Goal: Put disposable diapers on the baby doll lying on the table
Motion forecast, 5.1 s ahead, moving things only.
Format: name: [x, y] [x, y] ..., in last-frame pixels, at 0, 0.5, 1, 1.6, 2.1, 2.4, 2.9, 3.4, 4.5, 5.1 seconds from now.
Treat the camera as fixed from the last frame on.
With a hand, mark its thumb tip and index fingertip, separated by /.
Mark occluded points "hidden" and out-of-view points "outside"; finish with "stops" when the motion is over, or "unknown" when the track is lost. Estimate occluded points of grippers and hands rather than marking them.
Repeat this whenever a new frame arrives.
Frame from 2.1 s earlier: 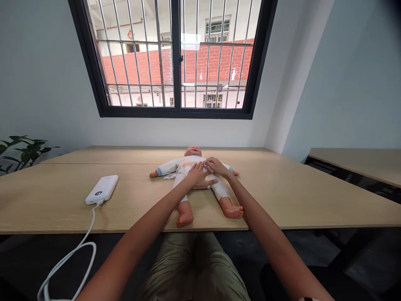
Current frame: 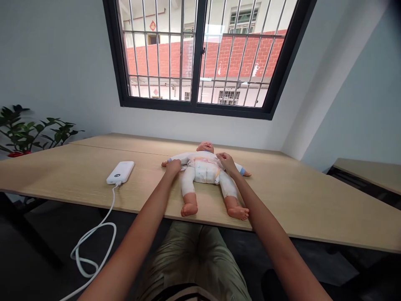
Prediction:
right hand: [216, 155]/[216, 157] [212, 149]/[211, 150] [194, 166]/[188, 167] [193, 168]/[188, 170] [194, 165]/[192, 164] [194, 166]/[190, 168] [192, 169]/[193, 158] [202, 152]/[203, 146] [208, 159]/[203, 158] [208, 155]/[207, 152]

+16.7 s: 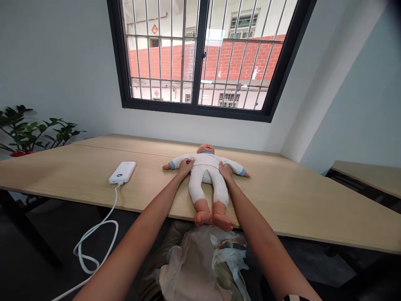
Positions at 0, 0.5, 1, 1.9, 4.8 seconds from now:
baby doll in white outfit: [206, 170] [206, 170] [209, 170] [209, 170] [208, 159]
white disposable diaper: [202, 266] [202, 266] [202, 266] [234, 295] [254, 235]
left hand: [194, 160]/[193, 163] [193, 161]/[191, 165] [202, 165]/[203, 169] outside [205, 140]/[212, 146]

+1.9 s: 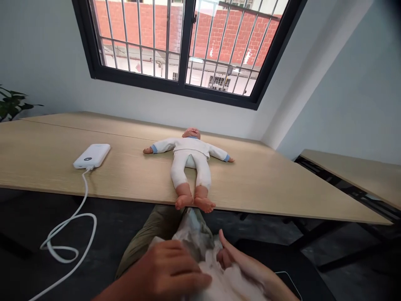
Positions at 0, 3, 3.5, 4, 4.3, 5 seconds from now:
baby doll in white outfit: [190, 154] [192, 142] [197, 135] [190, 151] stops
white disposable diaper: [210, 263] [232, 213] [186, 186] [192, 176] [185, 178] [185, 178]
left hand: [198, 295]/[216, 284] [189, 118]/[196, 125] [197, 93]/[207, 101] [180, 159]/[191, 170] [171, 181]/[197, 185] [159, 190]/[169, 180]
right hand: [219, 228]/[217, 267] [235, 193]/[233, 194] [194, 169]/[192, 169] [207, 164]/[207, 163] [210, 164]/[207, 160] [210, 180]/[202, 178]

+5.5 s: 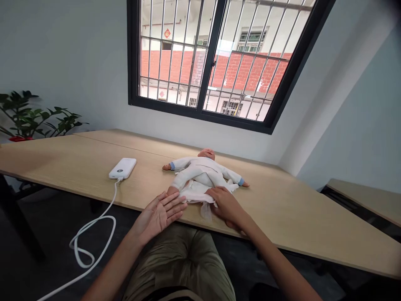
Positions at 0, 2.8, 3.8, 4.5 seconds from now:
white disposable diaper: [200, 192] [207, 179] stops
right hand: [214, 202]/[206, 199] [228, 174]/[227, 176] [230, 187]/[228, 180] [232, 180]/[231, 180]

